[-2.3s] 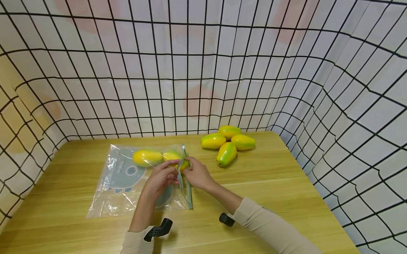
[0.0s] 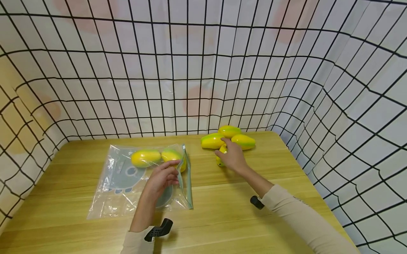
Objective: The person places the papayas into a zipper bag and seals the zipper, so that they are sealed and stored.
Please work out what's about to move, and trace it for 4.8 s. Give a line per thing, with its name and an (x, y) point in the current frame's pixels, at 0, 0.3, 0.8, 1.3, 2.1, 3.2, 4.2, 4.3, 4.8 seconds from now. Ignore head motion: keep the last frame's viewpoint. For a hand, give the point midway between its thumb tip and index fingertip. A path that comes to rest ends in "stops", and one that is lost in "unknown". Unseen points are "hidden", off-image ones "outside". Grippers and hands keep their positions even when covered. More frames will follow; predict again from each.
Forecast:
right hand: (221, 144) (225, 144) (228, 147) (228, 149) (225, 151) (223, 151) (222, 152) (222, 153) (220, 157)

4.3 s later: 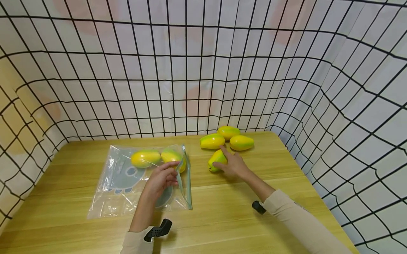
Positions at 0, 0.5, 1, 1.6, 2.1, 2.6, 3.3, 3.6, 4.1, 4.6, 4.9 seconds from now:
yellow-green papaya: (218, 160) (217, 160) (217, 160) (216, 161) (215, 161) (216, 160) (213, 161) (208, 165) (202, 170) (194, 174) (193, 174)
right hand: (221, 153) (220, 157) (219, 157) (220, 156) (220, 155) (222, 158) (219, 161) (215, 163) (208, 168) (201, 172) (199, 173)

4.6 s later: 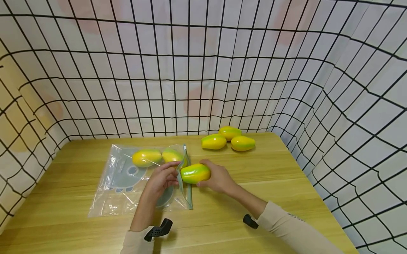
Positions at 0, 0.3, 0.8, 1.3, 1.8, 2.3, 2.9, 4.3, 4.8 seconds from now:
yellow-green papaya: (174, 159) (174, 159) (174, 159) (171, 158) (169, 158) (167, 157) (164, 157) stops
yellow-green papaya: (195, 174) (194, 174) (191, 177) (187, 178) (186, 178) (182, 179) (177, 179) (169, 182) (168, 183)
left hand: (182, 167) (182, 166) (181, 164) (181, 163) (180, 162) (178, 162) (177, 160) stops
right hand: (201, 172) (200, 173) (197, 176) (193, 176) (192, 174) (191, 174) (187, 174) (180, 177) (182, 175)

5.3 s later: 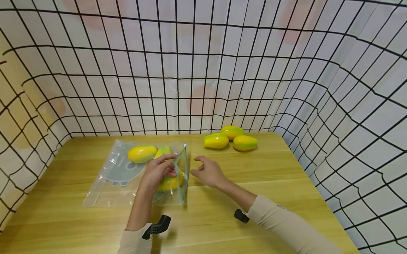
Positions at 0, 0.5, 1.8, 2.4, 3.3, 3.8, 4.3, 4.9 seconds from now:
yellow-green papaya: (216, 141) (216, 141) (216, 141) (216, 140) (212, 141) (207, 140) (204, 140) (201, 141)
right hand: (196, 165) (206, 159) (220, 136) (221, 138) (220, 141) (213, 140) (205, 137) (201, 139)

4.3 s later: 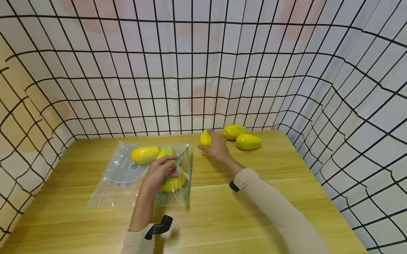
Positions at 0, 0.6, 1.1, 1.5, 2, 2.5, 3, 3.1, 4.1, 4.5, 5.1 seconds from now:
yellow-green papaya: (206, 140) (203, 141) (204, 141) (203, 142) (203, 142) (204, 142) (205, 146) (206, 146) (201, 155) (200, 160) (199, 169)
right hand: (207, 137) (203, 139) (205, 140) (205, 140) (204, 141) (206, 140) (208, 142) (208, 142) (203, 151) (203, 156) (203, 163)

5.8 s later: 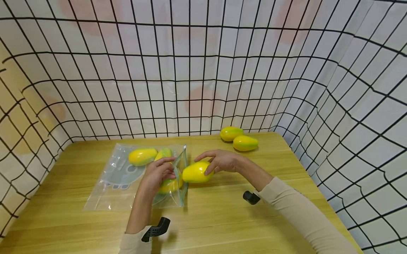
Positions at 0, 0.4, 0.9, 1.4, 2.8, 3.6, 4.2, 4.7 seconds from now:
yellow-green papaya: (197, 172) (196, 173) (196, 173) (194, 174) (187, 177) (184, 182) (179, 183) (174, 184)
right hand: (202, 167) (202, 168) (201, 168) (198, 169) (193, 173) (192, 176) (191, 179) (190, 179)

